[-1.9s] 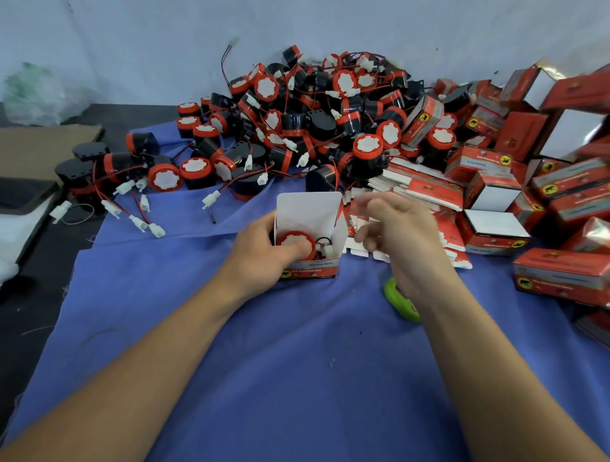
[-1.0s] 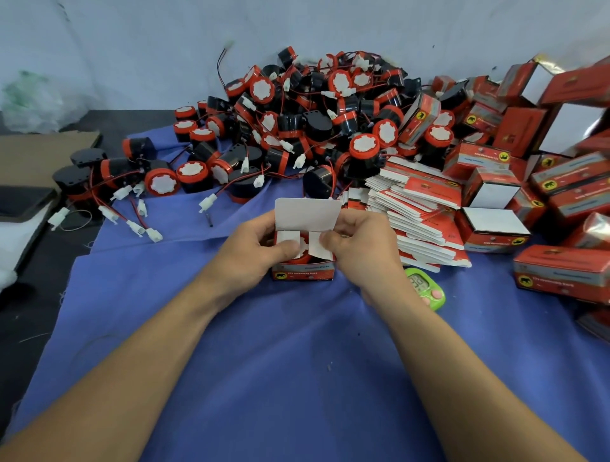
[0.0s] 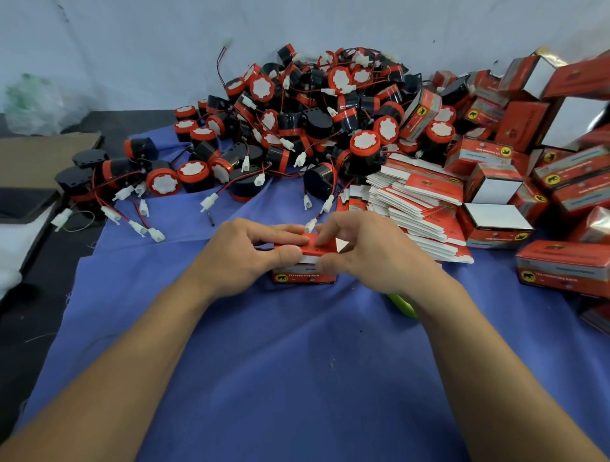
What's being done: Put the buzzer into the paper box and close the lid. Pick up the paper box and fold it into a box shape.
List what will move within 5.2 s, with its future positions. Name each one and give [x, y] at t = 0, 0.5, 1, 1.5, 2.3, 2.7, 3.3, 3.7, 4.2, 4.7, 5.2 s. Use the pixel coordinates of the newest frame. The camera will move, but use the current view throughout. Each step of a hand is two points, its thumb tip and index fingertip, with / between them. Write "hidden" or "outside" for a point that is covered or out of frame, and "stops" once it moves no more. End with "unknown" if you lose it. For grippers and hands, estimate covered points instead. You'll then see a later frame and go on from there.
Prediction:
red paper box: [305, 261] [305, 261] [305, 262] [301, 258] [544, 147] stops
red paper box: hidden hidden hidden hidden [422, 188] [396, 198] [337, 188] [328, 201] [326, 186] [344, 191] [349, 208]
left hand: [297, 253]/[307, 237] [294, 248]/[307, 238] [297, 252]/[309, 243] [313, 251]/[314, 224] [302, 230]/[298, 208] [308, 228]/[316, 233] [295, 196]/[315, 196] [288, 205]/[302, 203] [309, 198]/[323, 171] [356, 210]/[349, 208] [359, 244]/[335, 224]
right hand: [314, 265]/[319, 250] [319, 243]/[321, 252] [316, 256]/[324, 259] [310, 279]/[322, 256] [387, 204]/[425, 186] [373, 214]/[399, 183] [380, 196]/[368, 190] [350, 226]/[347, 172] [335, 211]/[330, 190] [369, 201]/[359, 194] [400, 198]/[388, 184]

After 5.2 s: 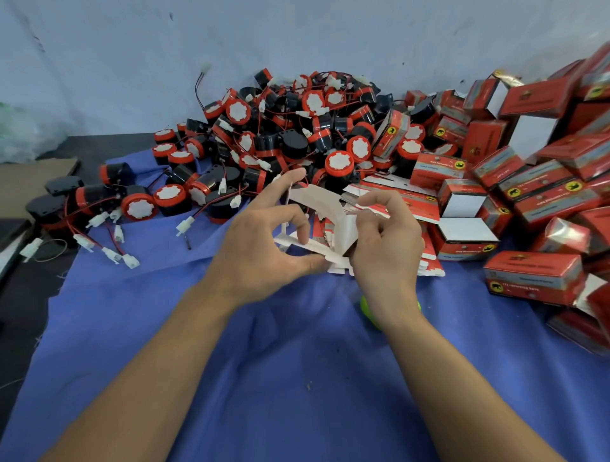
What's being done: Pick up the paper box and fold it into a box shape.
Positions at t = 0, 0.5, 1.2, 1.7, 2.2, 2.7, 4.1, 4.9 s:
red paper box: [319, 229] [312, 230] [298, 240] [296, 243] [301, 238] [303, 236] [316, 266] [308, 258]
left hand: [330, 264]/[306, 245] [325, 238]/[288, 172] [290, 225]/[278, 215] [281, 231]/[271, 205] [300, 227]/[296, 208] [303, 235]/[297, 207] [302, 243]/[308, 244] [293, 219]/[306, 222]
right hand: [369, 216]/[355, 204] [346, 226]/[340, 213] [329, 215]/[315, 231] [327, 214]/[294, 226] [298, 224]/[298, 230] [332, 211]/[302, 214] [330, 252]/[314, 244] [323, 225]/[308, 235]

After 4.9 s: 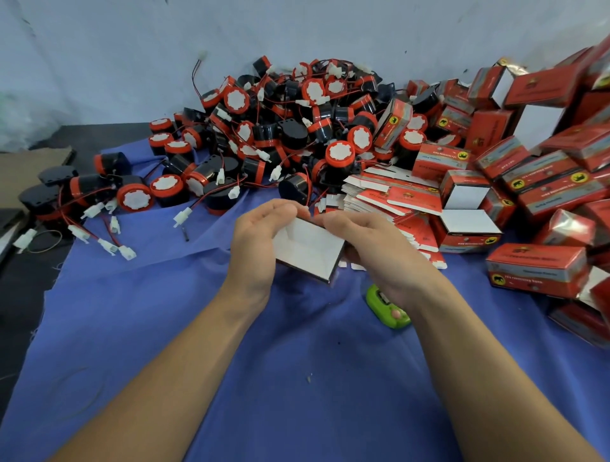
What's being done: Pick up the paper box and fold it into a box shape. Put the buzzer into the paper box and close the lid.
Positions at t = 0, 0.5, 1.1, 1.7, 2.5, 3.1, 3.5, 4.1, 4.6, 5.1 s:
red paper box: [308, 250] [281, 231] [253, 206] [235, 196] [298, 249] [306, 247] [312, 255] [311, 260] stops
red and black buzzer: [295, 188] [295, 188] [295, 188] [287, 197] [296, 213] [298, 241] [299, 249] [299, 254] stops
left hand: [293, 209]/[306, 213] [254, 188]/[281, 186] [251, 214]/[237, 195] [232, 201]/[217, 188] [311, 260]/[302, 223] [303, 264]/[300, 231] [297, 263]/[306, 232] [293, 270]/[305, 243] stops
right hand: [324, 215]/[309, 227] [308, 229]/[298, 194] [342, 208]/[323, 189] [302, 203]/[304, 181] [310, 240]/[295, 194] [317, 256]/[302, 257] [382, 219]/[352, 182] [357, 209]/[355, 191] [336, 223]/[324, 180] [330, 236]/[329, 236]

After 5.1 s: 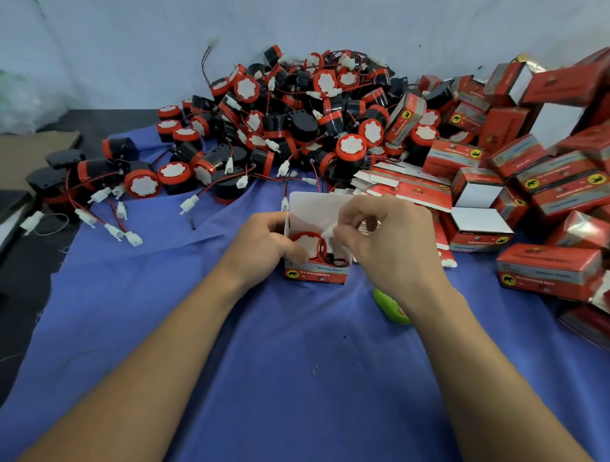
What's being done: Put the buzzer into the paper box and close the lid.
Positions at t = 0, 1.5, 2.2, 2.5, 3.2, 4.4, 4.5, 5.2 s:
red and black buzzer: [307, 248] [313, 242] [312, 246] [313, 248] [321, 248] hidden hidden hidden
left hand: [302, 262]/[316, 236] [341, 249]/[325, 230] [329, 255]/[325, 234] [329, 256]/[323, 235] [314, 249]/[327, 222] [316, 261]/[320, 239] [314, 264]/[319, 242] [312, 256]/[319, 250]
right hand: [340, 229]/[339, 230] [331, 245]/[349, 260] [341, 244]/[356, 261] [370, 215]/[354, 197] [336, 237]/[321, 229] [338, 266]/[318, 238] [339, 269]/[316, 239] [345, 257]/[324, 244]

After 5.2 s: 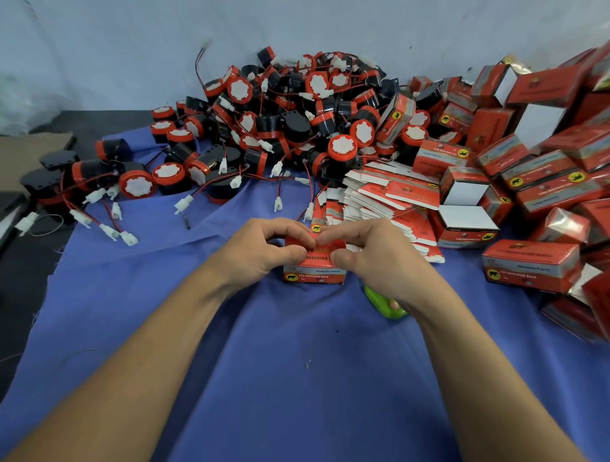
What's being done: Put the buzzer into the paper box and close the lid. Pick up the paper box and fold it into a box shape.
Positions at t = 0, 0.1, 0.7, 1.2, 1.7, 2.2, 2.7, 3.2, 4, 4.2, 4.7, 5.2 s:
red paper box: [315, 261] [314, 258] [518, 62] [554, 127] stops
red paper box: hidden hidden [411, 192] [371, 189] [348, 181] [321, 161] [292, 212] [277, 229] [305, 233] [314, 235] [330, 216] [326, 229]
left hand: [304, 253]/[310, 247] [311, 251]/[315, 233] [276, 209]/[292, 212] [293, 222]/[296, 212] [298, 234]/[297, 215] [294, 217]/[293, 202] [246, 198]/[272, 194] [247, 227]/[272, 200] [286, 200]/[318, 196] [289, 205]/[298, 217] [331, 236]/[301, 180] [319, 211]/[330, 211]
right hand: [336, 254]/[315, 242] [322, 262]/[321, 247] [503, 99]/[448, 113] [363, 207]/[389, 194] [379, 180]/[363, 178] [372, 173]/[353, 158] [327, 230]/[343, 181] [261, 261]/[272, 201] [291, 232]/[318, 196] [334, 217]/[342, 209] [352, 209]/[345, 176] [366, 215]/[360, 183]

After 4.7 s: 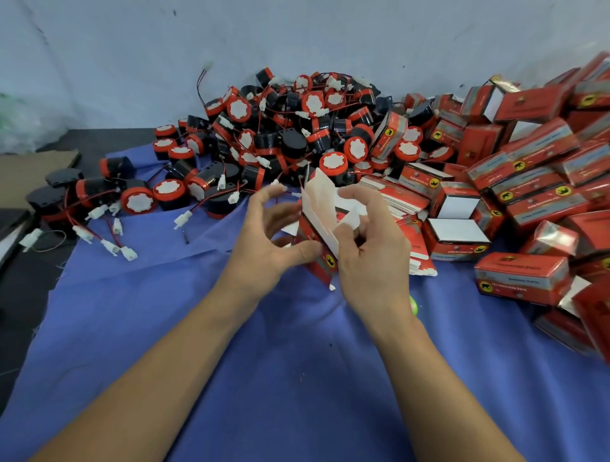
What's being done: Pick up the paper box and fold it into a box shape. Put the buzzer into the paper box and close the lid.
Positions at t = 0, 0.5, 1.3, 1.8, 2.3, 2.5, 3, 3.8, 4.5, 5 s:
red paper box: [322, 231] [318, 244] [313, 260] [311, 260] [307, 270] [312, 268] [293, 244] [280, 230] [298, 243] [298, 241]
red and black buzzer: [333, 167] [333, 167] [333, 167] [333, 167] [333, 167] [333, 167] [333, 167] [332, 164] [317, 188] [290, 249]
left hand: [324, 251]/[296, 196] [312, 227]/[324, 226] [303, 242]/[322, 225] [304, 252]/[316, 225] [300, 252]/[315, 245] [303, 258]/[316, 234] [251, 202]/[269, 194] [278, 266]/[266, 228] [290, 277]/[290, 239] [291, 280]/[299, 235]
right hand: [344, 224]/[337, 193] [358, 230]/[351, 199] [327, 244]/[307, 231] [330, 242]/[317, 225] [318, 254]/[309, 239] [324, 258]/[313, 240] [310, 240]/[300, 228] [337, 181]/[342, 144] [307, 211]/[318, 173] [327, 250]/[309, 240]

